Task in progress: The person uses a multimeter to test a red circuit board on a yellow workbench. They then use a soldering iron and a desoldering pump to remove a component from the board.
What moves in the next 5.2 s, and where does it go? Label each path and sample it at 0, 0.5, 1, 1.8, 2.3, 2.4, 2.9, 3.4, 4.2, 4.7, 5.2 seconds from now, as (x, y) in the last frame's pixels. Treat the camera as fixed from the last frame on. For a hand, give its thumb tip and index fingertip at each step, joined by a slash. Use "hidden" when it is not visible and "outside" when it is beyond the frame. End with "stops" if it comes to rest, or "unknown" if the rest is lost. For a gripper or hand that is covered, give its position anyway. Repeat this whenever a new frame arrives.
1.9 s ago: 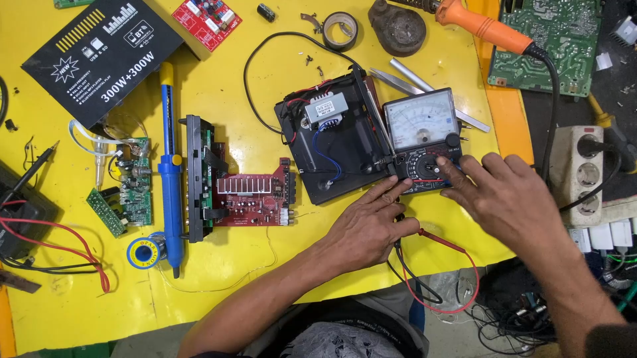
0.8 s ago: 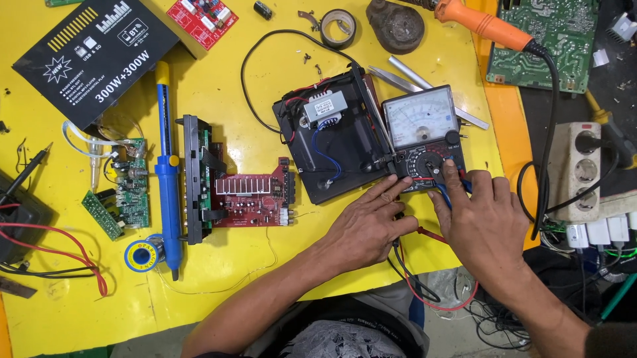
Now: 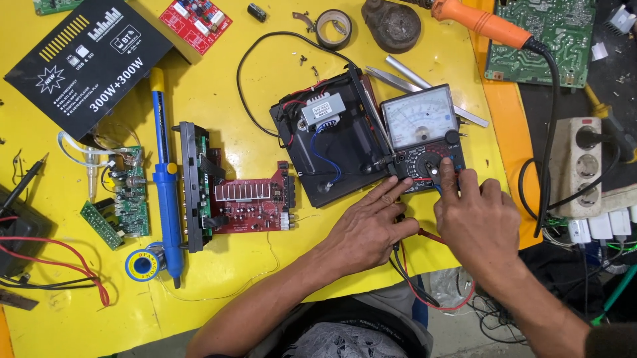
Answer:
blue-handled cutters: (439, 185) (439, 177) (462, 148) (446, 226) (446, 237) (450, 232) (433, 223) (434, 221) (434, 240) (460, 192) (444, 196)
red multimeter probe: (431, 236) (431, 236) (431, 236) (429, 245) (426, 235) (429, 228) (418, 221) (425, 249) (389, 259) (383, 270) hidden
black multimeter probe: (399, 218) (397, 218) (396, 217) (398, 241) (376, 252) (369, 238) (358, 224) (370, 234) (379, 220) (399, 208) (415, 215)
left hand: (395, 227)/(415, 228) (399, 226)/(411, 227) (390, 227)/(408, 227) (407, 240)/(411, 237) (405, 234)/(408, 218) (395, 231)/(397, 208) (383, 221)/(396, 206) (400, 232)/(417, 221) (412, 224)/(417, 220) (414, 212)/(410, 159) (420, 221)/(416, 180)
right hand: (445, 193)/(445, 166) (453, 187)/(442, 154) (470, 170)/(429, 150) (425, 232)/(426, 206) (422, 243)/(421, 228) (428, 237)/(427, 222) (415, 228)/(414, 212) (417, 226)/(412, 217) (422, 250)/(412, 220) (448, 197)/(462, 162) (436, 198)/(449, 171)

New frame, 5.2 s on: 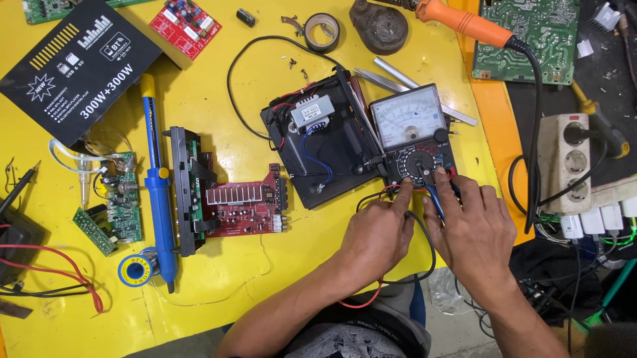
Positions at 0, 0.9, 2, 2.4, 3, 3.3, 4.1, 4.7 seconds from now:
blue-handled cutters: (435, 195) (427, 188) (459, 183) (416, 221) (395, 231) (384, 235) (409, 242) (409, 236)
red multimeter probe: hidden hidden (375, 269) (390, 243) hidden hidden (391, 263) (387, 259)
black multimeter probe: (408, 215) (411, 215) (388, 217) (356, 217) (352, 222) (347, 224) (332, 229) (337, 233)
left hand: (412, 221)/(408, 180) (406, 221)/(408, 182) (409, 222)/(407, 176) (388, 214)/(392, 194) (379, 212)/(385, 204) (369, 209)/(375, 198) (359, 219)/(366, 206) (367, 225)/(378, 222)
right hand: (427, 197)/(439, 170) (429, 194)/(435, 173) (452, 187)/(462, 142) (392, 231)/(403, 203) (374, 236)/(394, 209) (368, 238)/(385, 206) (386, 237)/(399, 219) (385, 235)/(401, 217)

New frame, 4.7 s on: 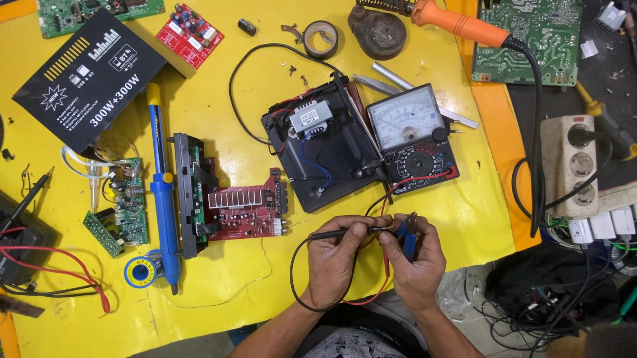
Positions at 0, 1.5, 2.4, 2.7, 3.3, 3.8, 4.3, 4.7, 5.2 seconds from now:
blue-handled cutters: (407, 238) (406, 245) (461, 194) (468, 178) (468, 185) stops
red multimeter probe: (386, 261) (383, 261) (345, 245) (345, 245) (412, 272) (416, 241) (410, 244) (398, 260) (394, 266)
black multimeter probe: (333, 234) (328, 240) (287, 236) (286, 237) (311, 236) (316, 232) (315, 233) (323, 234) (325, 232)
left hand: (363, 226)/(375, 224) (359, 232)/(366, 225) (310, 226)/(320, 217) (309, 224)/(320, 217) (324, 226)/(345, 215) (345, 223)/(350, 213) (344, 225)/(350, 216) (343, 230)/(356, 219) (350, 230)/(358, 219)
right hand: (384, 237)/(400, 218) (381, 240)/(397, 227) (440, 191)/(464, 171) (455, 181)/(483, 161) (391, 262)/(393, 249) (397, 232)/(402, 221) (389, 235)/(391, 224) (376, 245)/(378, 236) (372, 238)/(373, 234)

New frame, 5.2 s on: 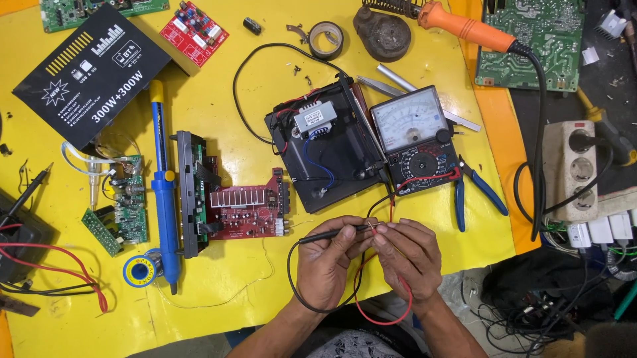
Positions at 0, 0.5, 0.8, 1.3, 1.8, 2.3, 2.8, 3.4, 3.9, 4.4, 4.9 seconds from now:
blue-handled cutters: (471, 187) (471, 187) (471, 187) (462, 174) (462, 203) (438, 190) (434, 192) (445, 173) (448, 189) (434, 197) (439, 179)
red multimeter probe: (396, 268) (373, 242) (373, 241) (372, 239) (381, 250) (395, 255) stops
black multimeter probe: (326, 234) (310, 225) (311, 222) (312, 223) (329, 226) (362, 220) stops
left hand: (352, 231)/(360, 221) (336, 219)/(343, 208) (338, 218)/(345, 208) (340, 219)/(347, 209) (360, 225)/(369, 217) (391, 226)/(388, 192) (393, 226)/(386, 192) (392, 224)/(394, 205) (392, 225)/(388, 193) stops
right hand: (374, 240)/(375, 236) (448, 154)/(462, 136) (436, 146)/(451, 147) (452, 191)/(477, 175) (461, 210)/(464, 172) (431, 193)/(435, 172) (411, 197)/(428, 179) (434, 193)/(431, 166) (433, 193)/(440, 165) (419, 196)/(434, 171) (428, 190)/(427, 167)

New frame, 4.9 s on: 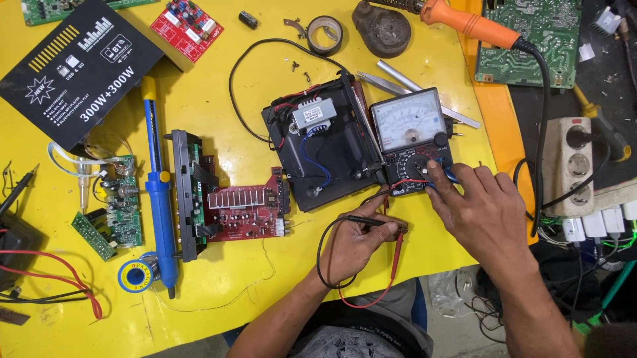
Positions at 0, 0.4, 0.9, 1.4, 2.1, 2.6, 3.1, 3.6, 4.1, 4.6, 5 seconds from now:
blue-handled cutters: (443, 178) (446, 175) (446, 171) (467, 195) (468, 201) stops
red multimeter probe: (397, 256) (398, 256) (398, 256) (397, 259) (398, 249) (406, 257) (410, 256) (405, 261) (327, 259) (293, 247) (272, 235)
black multimeter probe: (365, 220) (366, 220) (365, 220) (364, 221) (338, 232) (322, 242) (317, 240) (317, 270) (240, 287) (222, 281) (216, 273)
left hand: (396, 224)/(390, 191) (396, 225)/(392, 193) (397, 225)/(401, 209) (397, 227)/(397, 201) (368, 226)/(373, 215) (349, 235)/(356, 220) (344, 231)/(353, 223) (347, 251)/(354, 241) (256, 266)/(244, 254) (236, 259)/(228, 250) (232, 251)/(223, 241)
right hand: (430, 189)/(430, 166) (432, 187)/(430, 164) (437, 185)/(431, 162) (451, 194)/(461, 169) (382, 251)/(384, 235) (389, 247)/(396, 229) (390, 244)/(390, 231) (383, 246)/(382, 232) (306, 248)/(303, 238) (270, 246)/(265, 233) (252, 238)/(246, 226)

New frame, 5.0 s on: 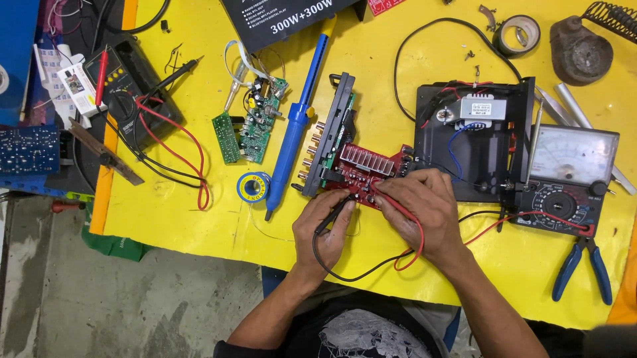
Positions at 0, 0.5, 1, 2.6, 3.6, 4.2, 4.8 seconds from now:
red multimeter probe: (398, 207) (396, 200) (398, 198) (397, 200) (423, 194) (418, 192) (418, 193)
black multimeter probe: (330, 217) (331, 216) (332, 215) (333, 217) (367, 210) stops
left hand: (353, 205)/(348, 192) (352, 204)/(349, 192) (353, 204)/(349, 193) (353, 204)/(350, 192) (381, 202)/(380, 189) stops
right hand: (376, 201)/(375, 188) (372, 194)/(371, 184) (376, 192)/(377, 186) (376, 193)/(375, 185) (397, 187)/(397, 181) stops

